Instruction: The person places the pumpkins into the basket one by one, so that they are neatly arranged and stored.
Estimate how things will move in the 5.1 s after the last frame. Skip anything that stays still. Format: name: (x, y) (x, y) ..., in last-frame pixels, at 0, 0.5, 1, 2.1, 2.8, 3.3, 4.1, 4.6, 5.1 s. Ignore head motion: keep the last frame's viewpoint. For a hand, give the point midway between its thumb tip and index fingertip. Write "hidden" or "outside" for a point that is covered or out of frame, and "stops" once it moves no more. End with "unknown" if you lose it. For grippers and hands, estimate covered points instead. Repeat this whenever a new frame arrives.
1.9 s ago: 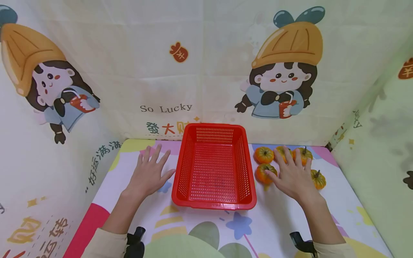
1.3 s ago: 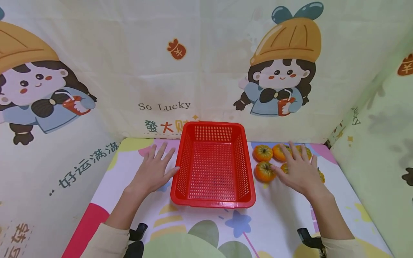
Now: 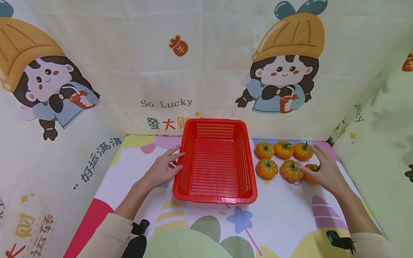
small orange pumpkin: (313, 173) (313, 173) (313, 173) (315, 173) (321, 171) (314, 159) (279, 145) (259, 138) (243, 137)
right hand: (307, 157) (317, 160) (317, 167) (316, 171) (320, 170) (312, 159) (277, 144) (256, 138) (240, 137)

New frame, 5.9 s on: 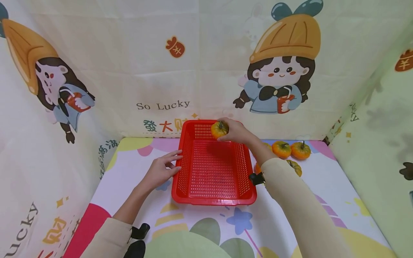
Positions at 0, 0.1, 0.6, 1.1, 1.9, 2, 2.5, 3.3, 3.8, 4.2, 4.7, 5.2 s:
small orange pumpkin: (219, 130) (217, 129) (207, 135) (204, 140) stops
right hand: (217, 130) (215, 130) (205, 136) (202, 140) (200, 141) (200, 141) (201, 140) (214, 126) (226, 122) (243, 126) (262, 136) (278, 148)

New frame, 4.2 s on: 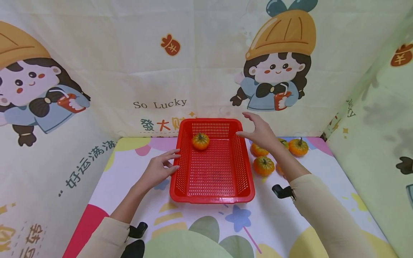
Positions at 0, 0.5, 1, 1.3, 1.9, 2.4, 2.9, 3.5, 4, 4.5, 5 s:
small orange pumpkin: (281, 169) (281, 169) (281, 169) (281, 169) (281, 169) (287, 166) (287, 166) (287, 158) (279, 150) (263, 140) (247, 131)
right hand: (240, 123) (259, 133) (276, 146) (284, 156) (289, 165) (287, 166) (288, 166) (286, 159) (277, 150) (260, 141) (244, 132)

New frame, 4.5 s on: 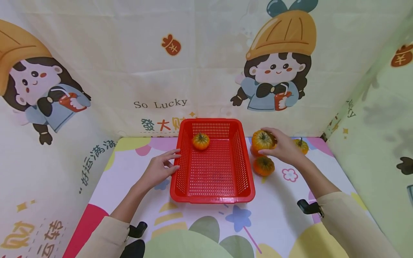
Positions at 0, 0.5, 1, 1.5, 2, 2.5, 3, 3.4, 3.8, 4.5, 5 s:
small orange pumpkin: (263, 140) (247, 131) (235, 126) (222, 126) (221, 132) (219, 139) stops
right hand: (260, 141) (245, 132) (233, 126) (220, 126) (219, 131) (217, 137) (216, 139) (217, 140) (217, 139) (223, 124) (236, 120)

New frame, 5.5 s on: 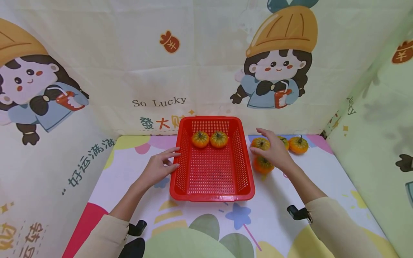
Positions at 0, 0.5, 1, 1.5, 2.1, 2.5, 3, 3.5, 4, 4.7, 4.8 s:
small orange pumpkin: (263, 164) (263, 164) (263, 164) (263, 164) (263, 164) (266, 162) (269, 151) (256, 142) (234, 138) (213, 140) (211, 141)
right hand: (254, 139) (264, 159) (265, 163) (263, 163) (263, 163) (266, 162) (270, 150) (254, 142) (232, 139) (209, 142) (208, 143)

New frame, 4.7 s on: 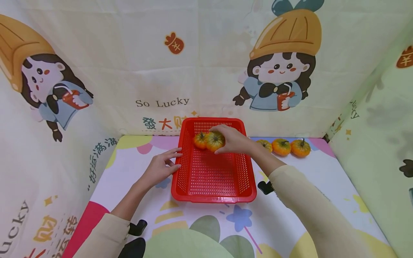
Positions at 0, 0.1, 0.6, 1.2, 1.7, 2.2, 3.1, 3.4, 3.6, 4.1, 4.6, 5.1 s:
small orange pumpkin: (215, 141) (213, 142) (205, 148) (202, 157) stops
right hand: (211, 143) (210, 144) (202, 150) (198, 158) (198, 159) (198, 160) (200, 156) (204, 152) (208, 149) (236, 139) (265, 140) (264, 143)

